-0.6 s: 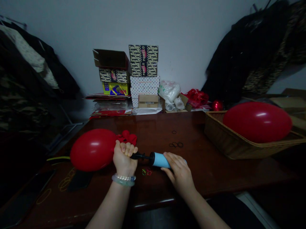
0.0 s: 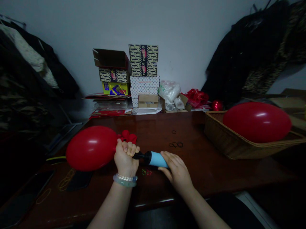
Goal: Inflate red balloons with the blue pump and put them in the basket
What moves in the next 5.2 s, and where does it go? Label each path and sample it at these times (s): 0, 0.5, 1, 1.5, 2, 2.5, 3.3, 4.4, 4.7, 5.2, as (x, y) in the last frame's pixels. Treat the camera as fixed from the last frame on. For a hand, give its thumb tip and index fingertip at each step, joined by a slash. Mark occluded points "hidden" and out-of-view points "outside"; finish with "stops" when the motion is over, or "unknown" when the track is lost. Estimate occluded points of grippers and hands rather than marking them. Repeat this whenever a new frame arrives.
red balloon: (92, 148) (82, 154) (89, 151) (97, 148) (83, 148) (88, 149) (91, 148) (89, 148) (94, 146) (81, 147)
blue and black hand pump: (156, 159) (164, 157) (162, 158) (157, 160) (161, 157) (163, 157) (156, 159) (162, 158) (157, 160) (160, 158)
left hand: (122, 138)/(125, 152) (112, 139)/(115, 151) (117, 139)/(120, 153) (127, 139)/(128, 153) (113, 137)/(116, 151) (117, 138)/(120, 151) (122, 137)/(125, 152) (117, 137)/(121, 152) (126, 138)/(128, 153) (116, 136)/(120, 151)
right hand: (161, 168)/(161, 153) (169, 164)/(168, 150) (167, 165)/(166, 152) (161, 167)/(161, 153) (165, 164)/(165, 150) (167, 164)/(168, 152) (161, 167)/(161, 152) (166, 164)/(166, 151) (161, 167)/(162, 153) (164, 165)/(164, 151)

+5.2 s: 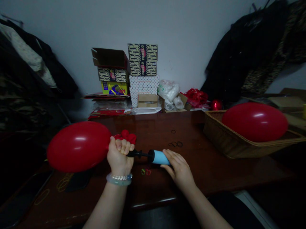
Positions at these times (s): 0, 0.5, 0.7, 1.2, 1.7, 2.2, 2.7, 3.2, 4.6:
red balloon: (79, 147) (80, 147) (84, 147) (90, 146) (74, 150) (86, 147) (91, 146) (75, 150) (82, 145)
left hand: (115, 136)/(118, 151) (113, 136)/(116, 151) (116, 136)/(120, 151) (123, 137)/(126, 152) (110, 136)/(113, 150) (119, 138)/(122, 153) (124, 137)/(127, 153) (110, 136)/(113, 151) (114, 136)/(118, 151)

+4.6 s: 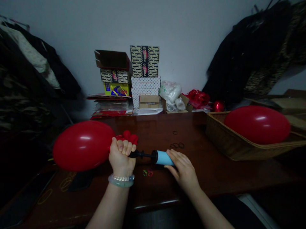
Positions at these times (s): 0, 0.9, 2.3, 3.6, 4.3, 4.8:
red balloon: (84, 146) (93, 148) (95, 147) (97, 148) (78, 145) (87, 148)
left hand: (116, 136)/(120, 152) (127, 139)/(129, 154) (128, 139)/(130, 154) (128, 139)/(129, 154) (115, 136)/(119, 152) (119, 138)/(122, 152)
right hand: (167, 165)/(167, 152) (162, 170)/(163, 155) (164, 169)/(164, 155) (163, 169)/(163, 155) (168, 164)/(168, 151) (168, 165)/(169, 153)

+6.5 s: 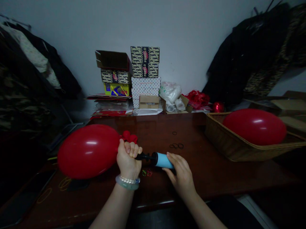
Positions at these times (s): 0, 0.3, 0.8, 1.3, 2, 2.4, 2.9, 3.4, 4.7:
red balloon: (89, 151) (97, 146) (85, 147) (87, 151) (101, 150) (86, 150) (80, 151) (94, 146) (88, 155)
left hand: (124, 138)/(127, 153) (129, 139)/(132, 154) (115, 137)/(118, 151) (115, 139)/(117, 151) (128, 140)/(130, 153) (118, 138)/(119, 150) (115, 138)/(118, 151) (129, 139)/(130, 153) (123, 138)/(124, 152)

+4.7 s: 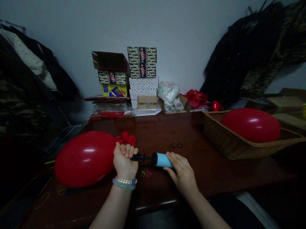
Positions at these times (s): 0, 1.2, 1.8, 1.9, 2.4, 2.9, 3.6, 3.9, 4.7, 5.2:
red balloon: (86, 159) (70, 159) (84, 160) (86, 156) (71, 155) (79, 155) (90, 151) (80, 156) (80, 154) (91, 153)
left hand: (121, 141)/(123, 154) (112, 139)/(115, 152) (123, 141)/(126, 155) (126, 142)/(129, 156) (117, 140)/(120, 155) (114, 141)/(117, 154) (128, 143)/(130, 157) (120, 140)/(123, 154) (119, 140)/(122, 155) (129, 143)/(130, 157)

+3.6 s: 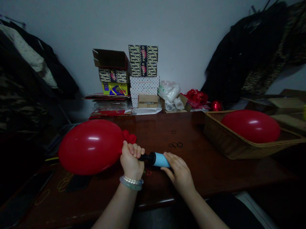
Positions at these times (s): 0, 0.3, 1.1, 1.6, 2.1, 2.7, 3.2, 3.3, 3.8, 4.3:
red balloon: (91, 147) (81, 152) (81, 149) (92, 149) (70, 147) (82, 148) (88, 149) (85, 151) (75, 154) (86, 153)
blue and black hand pump: (160, 160) (161, 157) (165, 157) (160, 159) (165, 156) (163, 158) (160, 158) (160, 158) (167, 153) (164, 157)
left hand: (129, 140)/(131, 154) (121, 137)/(124, 151) (120, 137)/(123, 151) (130, 139)/(131, 154) (115, 136)/(118, 150) (124, 139)/(127, 153) (128, 139)/(130, 153) (126, 138)/(129, 152) (113, 137)/(116, 150) (120, 138)/(123, 151)
right hand: (164, 167)/(164, 154) (166, 165)/(166, 152) (170, 164)/(169, 151) (164, 167)/(165, 153) (169, 163)/(169, 150) (167, 166)/(168, 153) (164, 166)/(165, 153) (165, 166)/(165, 152) (172, 161)/(171, 148) (169, 163)/(169, 151)

